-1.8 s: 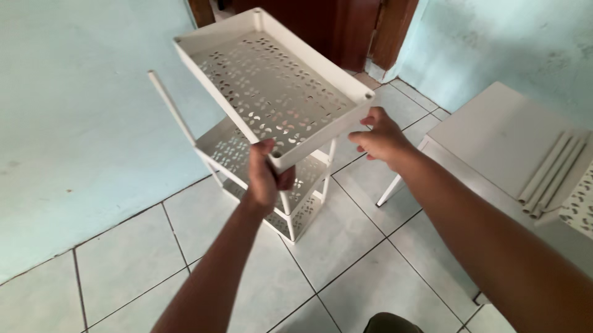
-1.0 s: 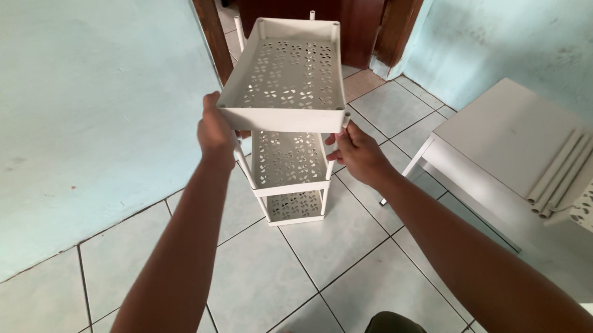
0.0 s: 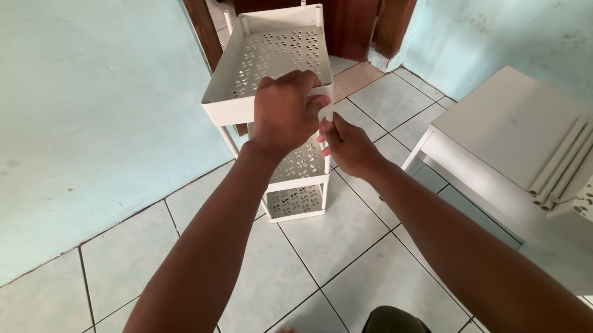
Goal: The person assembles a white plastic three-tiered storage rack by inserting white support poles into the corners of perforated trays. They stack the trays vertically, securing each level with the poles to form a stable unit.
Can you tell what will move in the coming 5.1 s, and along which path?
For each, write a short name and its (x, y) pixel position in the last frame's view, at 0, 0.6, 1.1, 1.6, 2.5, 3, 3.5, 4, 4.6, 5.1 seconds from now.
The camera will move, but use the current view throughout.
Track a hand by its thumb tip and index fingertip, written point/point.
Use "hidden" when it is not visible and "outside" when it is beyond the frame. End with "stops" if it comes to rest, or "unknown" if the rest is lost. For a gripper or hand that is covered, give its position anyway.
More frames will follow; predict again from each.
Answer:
white plastic tiered rack: (278, 74) (270, 82) (270, 75) (269, 78) (269, 85) (278, 99) (269, 103) (269, 107) (264, 104) (266, 103)
left hand: (324, 99)/(313, 94) (322, 115)/(313, 111) (317, 105)/(307, 104) (315, 109)/(311, 103) (309, 139)/(292, 128) (191, 126)/(183, 114) (356, 116)/(350, 113) (356, 108)/(346, 108) (356, 115)/(347, 111) (351, 122)/(345, 116)
right hand: (324, 122)/(322, 132) (328, 125)/(324, 133) (316, 126)/(320, 138) (315, 128)/(318, 142) (316, 108)/(286, 149) (366, 121)/(387, 108) (372, 125)/(359, 127) (374, 113)/(355, 135) (375, 96)/(357, 125) (380, 110)/(348, 126)

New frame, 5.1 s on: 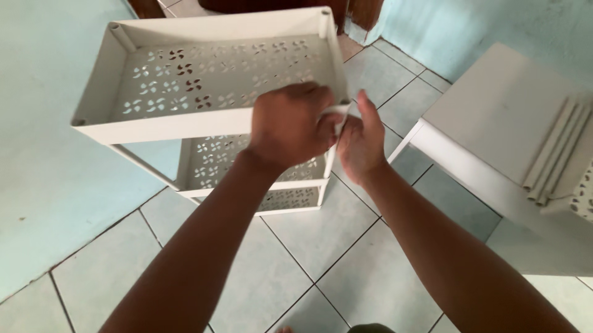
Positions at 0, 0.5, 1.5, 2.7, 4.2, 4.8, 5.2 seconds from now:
white plastic tiered rack: (222, 102) (204, 113) (201, 105) (231, 136) (286, 190) (318, 193) (318, 193)
left hand: (331, 118)/(323, 111) (329, 132)/(297, 142) (326, 91)/(316, 93) (166, 84)/(143, 63) (189, 157)/(210, 188) (298, 269)/(297, 287) (271, 168)/(278, 190)
right hand: (365, 97)/(329, 119) (354, 87)/(328, 107) (343, 83)/(315, 92) (339, 91)/(331, 110) (368, 118)/(368, 159) (365, 165)/(374, 166) (365, 163)/(367, 172)

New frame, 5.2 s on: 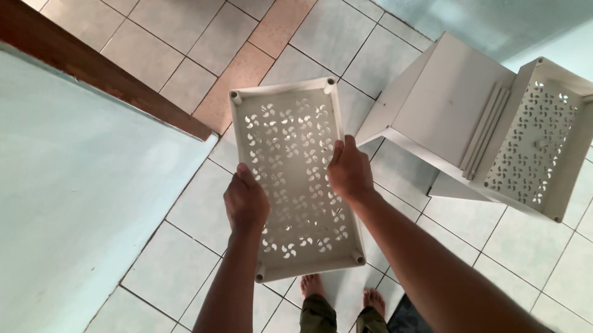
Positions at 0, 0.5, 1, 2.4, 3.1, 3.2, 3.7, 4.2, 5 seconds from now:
white plastic tiered rack: (296, 179) (295, 177) (294, 165) (261, 159) (268, 160) (267, 167) (261, 151) (265, 129) (263, 137)
left hand: (243, 164)/(254, 178) (244, 162)/(256, 175) (250, 226)/(259, 222) (286, 239)/(300, 242) (294, 249)/(302, 253) (277, 258)/(281, 260) (195, 214)/(197, 218) (316, 200)/(315, 195) (315, 221)/(325, 220)
right hand: (339, 142)/(341, 146) (339, 140)/(342, 146) (299, 202)/(304, 182) (300, 237)/(294, 248) (312, 234)/(299, 238) (330, 215)/(321, 211) (366, 152)/(357, 152) (335, 199)/(321, 203) (331, 214)/(315, 217)

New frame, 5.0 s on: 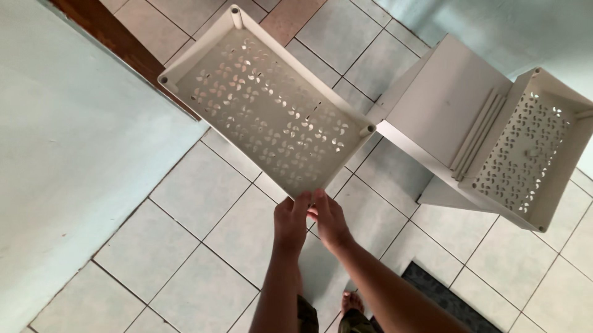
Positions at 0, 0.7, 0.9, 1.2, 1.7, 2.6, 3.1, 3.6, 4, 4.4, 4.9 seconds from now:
white plastic tiered rack: (266, 106) (289, 102) (289, 99) (291, 96) (302, 100) (296, 114) (283, 135) (290, 156) (296, 145) stops
white support pole: (473, 130) (473, 130) (473, 130) (473, 130) (473, 130) (473, 130) (473, 130) (473, 130) (473, 130) (472, 120) (562, 101)
left hand: (305, 193)/(314, 196) (233, 165)/(192, 153) (298, 191)/(303, 193) (297, 184)/(311, 196) (306, 195)/(317, 199) (245, 119)/(256, 129) (252, 178)/(264, 179) (287, 203)/(289, 208) (302, 188)/(306, 186) (304, 187)/(310, 185) (315, 174)/(322, 180)
right hand: (321, 191)/(305, 195) (323, 182)/(311, 193) (307, 180)/(295, 194) (310, 179)/(296, 193) (315, 197)/(307, 206) (351, 98)/(342, 124) (334, 115)/(343, 109) (388, 127)/(394, 114) (445, 166)/(448, 164) (438, 164)/(444, 165) (437, 106)/(446, 104)

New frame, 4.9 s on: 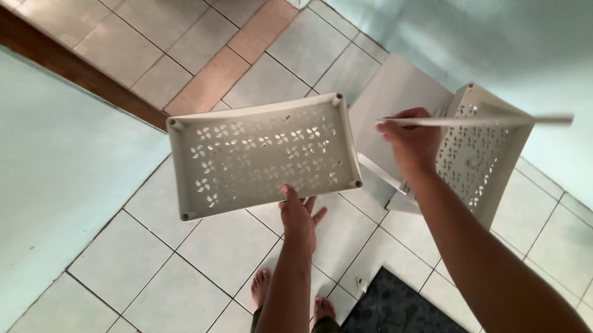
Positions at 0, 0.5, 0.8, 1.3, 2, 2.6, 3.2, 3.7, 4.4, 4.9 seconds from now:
white plastic tiered rack: (265, 157) (262, 155) (262, 155) (261, 168) (261, 175) (267, 172) (278, 166) (285, 165) (291, 167) (300, 167)
white support pole: (474, 121) (346, 163) (252, 173) (158, 238) (116, 294) (103, 306) (90, 322) (104, 322) (134, 325) (173, 304)
left hand: (284, 186)/(293, 190) (265, 158)/(272, 156) (209, 179)/(215, 177) (211, 218)/(222, 213) (218, 209)/(252, 211) (237, 205)/(264, 193) (242, 205)/(260, 192) (246, 204)/(263, 191) (261, 212)/(273, 196) (268, 210)/(279, 196)
right hand: (386, 123)/(394, 121) (285, 169)/(286, 160) (285, 160)/(285, 152) (233, 203)/(233, 195) (225, 247)/(222, 237) (222, 253)/(217, 249) (215, 268)/(209, 255) (229, 267)/(219, 262) (238, 271)/(252, 268) (257, 253)/(270, 254)

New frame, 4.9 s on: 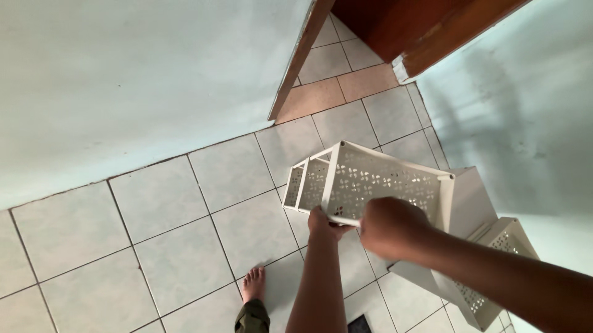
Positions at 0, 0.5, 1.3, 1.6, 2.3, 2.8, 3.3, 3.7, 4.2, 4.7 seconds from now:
white plastic tiered rack: (375, 187) (380, 190) (377, 190) (360, 184) (362, 168) (367, 141) (379, 131) (366, 120) (352, 132) (342, 146)
white support pole: (350, 222) (350, 225) (348, 222) (355, 221) (376, 215) (395, 211) (456, 194) (422, 192) (435, 161) (411, 140)
left hand: (323, 206)/(333, 200) (332, 207)/(346, 201) (319, 207)/(327, 201) (308, 204)/(318, 199) (303, 196)/(313, 188) (333, 200)/(343, 189) (298, 189)/(302, 189) (330, 165)/(327, 167) (359, 201)/(357, 199) (375, 206)/(359, 207)
right hand: (370, 226)/(379, 232) (385, 242)/(384, 229) (364, 232)/(369, 241) (341, 245)/(339, 235) (346, 205)/(348, 199) (401, 223)/(397, 214) (466, 204)/(466, 200) (483, 227)/(477, 234) (432, 261)/(421, 264) (422, 254)/(418, 254)

